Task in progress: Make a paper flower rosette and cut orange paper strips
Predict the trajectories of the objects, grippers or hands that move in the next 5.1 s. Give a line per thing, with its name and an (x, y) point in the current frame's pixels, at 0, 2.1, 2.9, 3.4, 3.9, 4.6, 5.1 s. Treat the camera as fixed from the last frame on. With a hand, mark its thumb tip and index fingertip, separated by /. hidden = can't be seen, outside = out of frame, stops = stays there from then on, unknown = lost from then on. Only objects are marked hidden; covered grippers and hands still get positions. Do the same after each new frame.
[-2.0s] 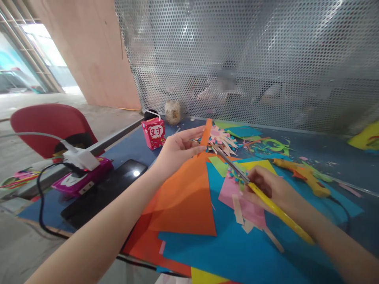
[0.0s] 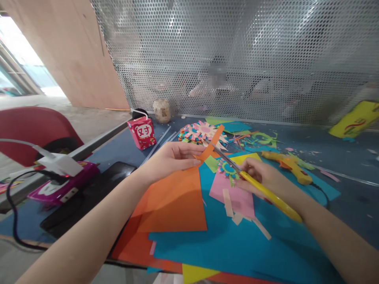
yellow and red handled scissors: (242, 174) (246, 176) (241, 184) (241, 184) (241, 183) (244, 184) (245, 185)
orange paper strip: (213, 144) (216, 168) (190, 143) (196, 145) (196, 144) (195, 139) (195, 140)
left hand: (201, 162)/(207, 150) (225, 179)/(220, 179) (199, 149)/(194, 152) (204, 150)/(200, 155) (206, 153)/(203, 159) (202, 152)/(202, 157) (203, 153)/(202, 158)
right hand: (230, 181)/(244, 178) (228, 178)/(237, 174) (235, 192)/(235, 179) (231, 193)/(233, 181) (229, 188)/(236, 184) (232, 190)/(234, 181) (233, 188)/(238, 182)

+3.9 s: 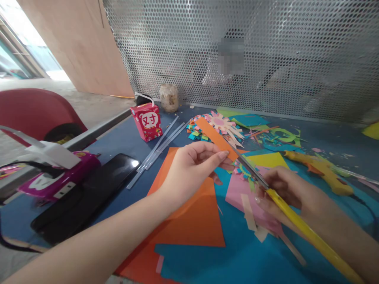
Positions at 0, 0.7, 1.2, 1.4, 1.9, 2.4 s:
right hand: (254, 197)/(261, 191) (257, 199)/(257, 186) (259, 197)/(262, 188) (260, 200)/(261, 189) (261, 205)/(262, 191) (260, 201)/(263, 190)

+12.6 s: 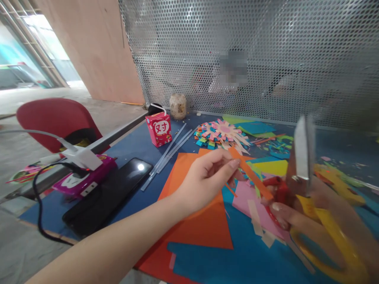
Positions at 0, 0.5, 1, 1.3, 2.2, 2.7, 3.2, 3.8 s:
yellow and red handled scissors: (303, 193) (311, 196) (292, 188) (287, 188) (269, 193) (299, 126) (297, 136) (272, 167)
orange paper strip: (250, 172) (247, 173) (204, 163) hidden hidden hidden hidden (211, 155)
thin orange paper offcut: (231, 189) (230, 187) (230, 186) (231, 185) (249, 188) (286, 126) (266, 139) (266, 139)
left hand: (238, 160)/(235, 173) (233, 160)/(232, 171) (195, 155)/(192, 151) (230, 185)/(221, 160) (249, 190)/(248, 178) (215, 170)/(214, 153) (215, 169)/(214, 152) (211, 164)/(214, 152)
right hand: (265, 199)/(271, 185) (265, 203)/(272, 185) (265, 193)/(278, 183) (260, 194)/(275, 181) (255, 194)/(267, 188) (293, 124)/(297, 124) (278, 139)/(294, 138) (258, 168)/(274, 166)

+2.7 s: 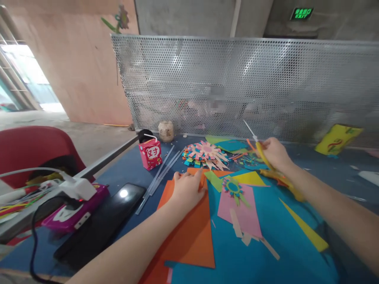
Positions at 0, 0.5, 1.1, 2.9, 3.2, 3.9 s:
yellow and red handled scissors: (259, 146) (257, 154) (244, 179) hidden hidden hidden
orange paper strip: hidden hidden (199, 174) (222, 188) (221, 188) (216, 178)
thin orange paper offcut: (251, 146) (238, 157) (238, 157) hidden hidden hidden
left hand: (203, 187)/(201, 172) (203, 186)/(201, 171) (199, 182)/(201, 171) (225, 184)/(212, 191) (225, 185)/(214, 193) (220, 180)/(215, 188)
right hand: (255, 145)/(258, 144) (245, 157)/(256, 156) (235, 181)/(245, 178) unknown

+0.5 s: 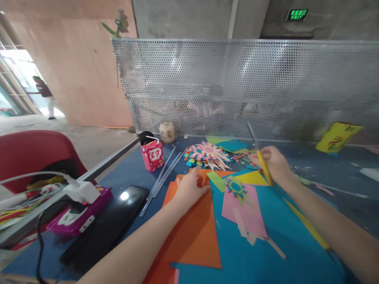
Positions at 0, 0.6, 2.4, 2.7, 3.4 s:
yellow and red handled scissors: (259, 153) (248, 179) hidden hidden hidden
orange paper strip: hidden (202, 174) (226, 187) (226, 187) (220, 177)
left hand: (206, 186)/(203, 172) (202, 182)/(203, 171) (229, 184)/(216, 190) (229, 184)/(218, 193) (224, 180)/(219, 187)
right hand: (248, 156)/(258, 155) (239, 180)/(249, 177) unknown

